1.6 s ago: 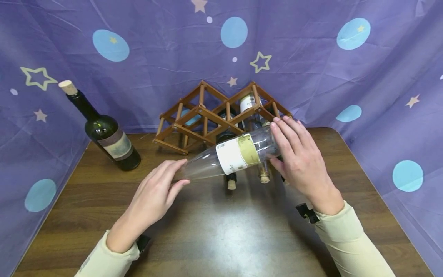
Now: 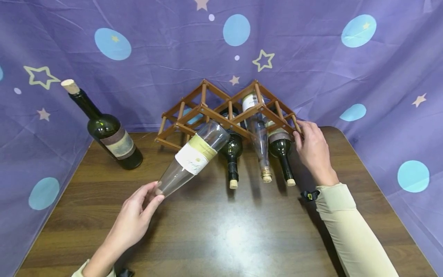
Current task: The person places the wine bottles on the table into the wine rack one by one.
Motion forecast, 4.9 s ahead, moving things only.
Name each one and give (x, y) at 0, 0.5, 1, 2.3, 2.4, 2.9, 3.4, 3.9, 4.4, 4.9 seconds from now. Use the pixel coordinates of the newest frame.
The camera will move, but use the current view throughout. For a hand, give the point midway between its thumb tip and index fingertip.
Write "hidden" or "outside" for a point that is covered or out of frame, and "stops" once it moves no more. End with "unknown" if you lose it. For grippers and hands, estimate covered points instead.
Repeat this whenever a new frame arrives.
clear wine bottle with white and yellow label: (190, 159) (188, 158) (186, 157) (195, 154) (196, 152) (201, 144) (204, 134) (205, 128) (205, 124) (205, 123)
left hand: (156, 189) (157, 193) (161, 193) (178, 190) (179, 189) (186, 178) (193, 167) (196, 157) (198, 152) (198, 150)

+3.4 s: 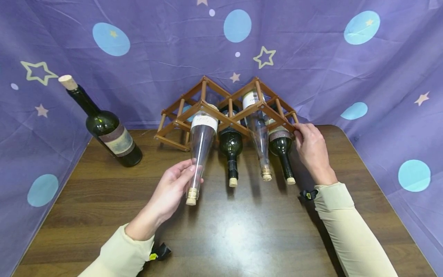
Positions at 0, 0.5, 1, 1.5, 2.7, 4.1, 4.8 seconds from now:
clear wine bottle with white and yellow label: (204, 132) (205, 126) (205, 122) stops
left hand: (192, 165) (195, 156) (198, 150) (198, 148) (194, 147) (130, 140) (103, 136)
right hand: (290, 128) (290, 128) (290, 128) (290, 128) (290, 128) (288, 129) (291, 141)

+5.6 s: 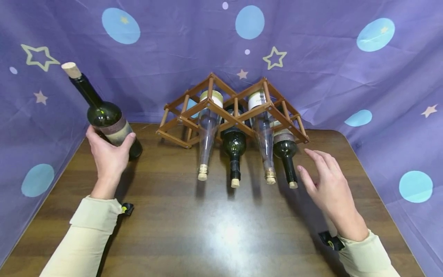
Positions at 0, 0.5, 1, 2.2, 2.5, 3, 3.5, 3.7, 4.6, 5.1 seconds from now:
dark green wine bottle with picture label: (112, 124) (111, 124) (109, 125) (110, 115) (110, 115) (118, 113) (143, 114) (153, 115) (200, 131) (211, 135)
left hand: (110, 127) (111, 129) (108, 131) (116, 120) (119, 116) (132, 114) (159, 116) (168, 116) (212, 133) (225, 137)
right hand: (298, 159) (292, 163) (292, 159) (289, 145) (286, 141) (280, 140) (269, 140) (263, 140) (239, 144) (241, 144)

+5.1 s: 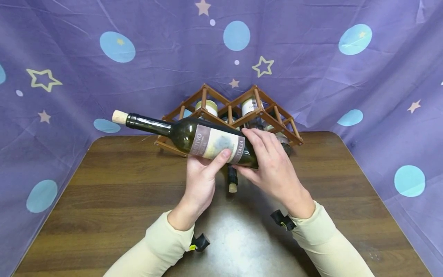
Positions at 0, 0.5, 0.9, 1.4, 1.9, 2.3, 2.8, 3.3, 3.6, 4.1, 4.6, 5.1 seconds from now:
dark green wine bottle with picture label: (204, 141) (211, 137) (221, 136) (231, 137) (232, 144) (228, 148) (223, 154) (221, 155) (219, 155) (214, 153) (199, 151) (176, 149)
left hand: (218, 142) (211, 138) (195, 138) (155, 136) (163, 136) (182, 143) (187, 149) (187, 155) (185, 155) (177, 155) (161, 157) (140, 163)
right hand: (234, 148) (242, 144) (250, 142) (260, 143) (262, 147) (260, 149) (255, 153) (253, 154) (253, 151) (262, 144) (273, 134) (283, 127)

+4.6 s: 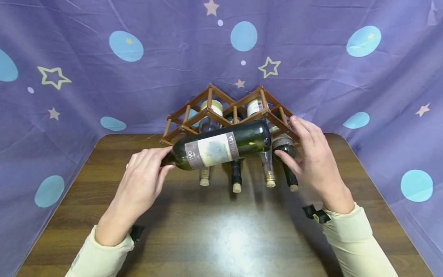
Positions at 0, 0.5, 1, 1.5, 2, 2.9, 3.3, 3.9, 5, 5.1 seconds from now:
dark green wine bottle with picture label: (204, 151) (182, 148) (162, 152) (152, 162) (153, 171) (161, 172) (165, 171) (173, 168) (180, 160) (181, 159)
left hand: (167, 156) (146, 161) (128, 173) (118, 186) (123, 194) (135, 199) (141, 199) (153, 201) (168, 190) (169, 189)
right hand: (279, 135) (289, 129) (293, 130) (291, 134) stops

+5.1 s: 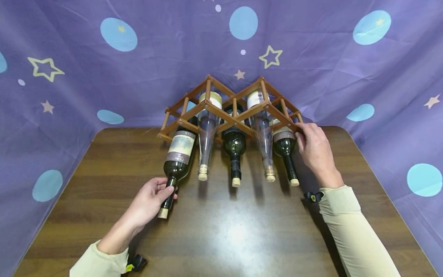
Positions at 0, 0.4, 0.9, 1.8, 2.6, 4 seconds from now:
dark green wine bottle with picture label: (179, 154) (180, 150) (182, 144) (185, 135) stops
left hand: (167, 185) (169, 180) (172, 172) (176, 159) (176, 157) unknown

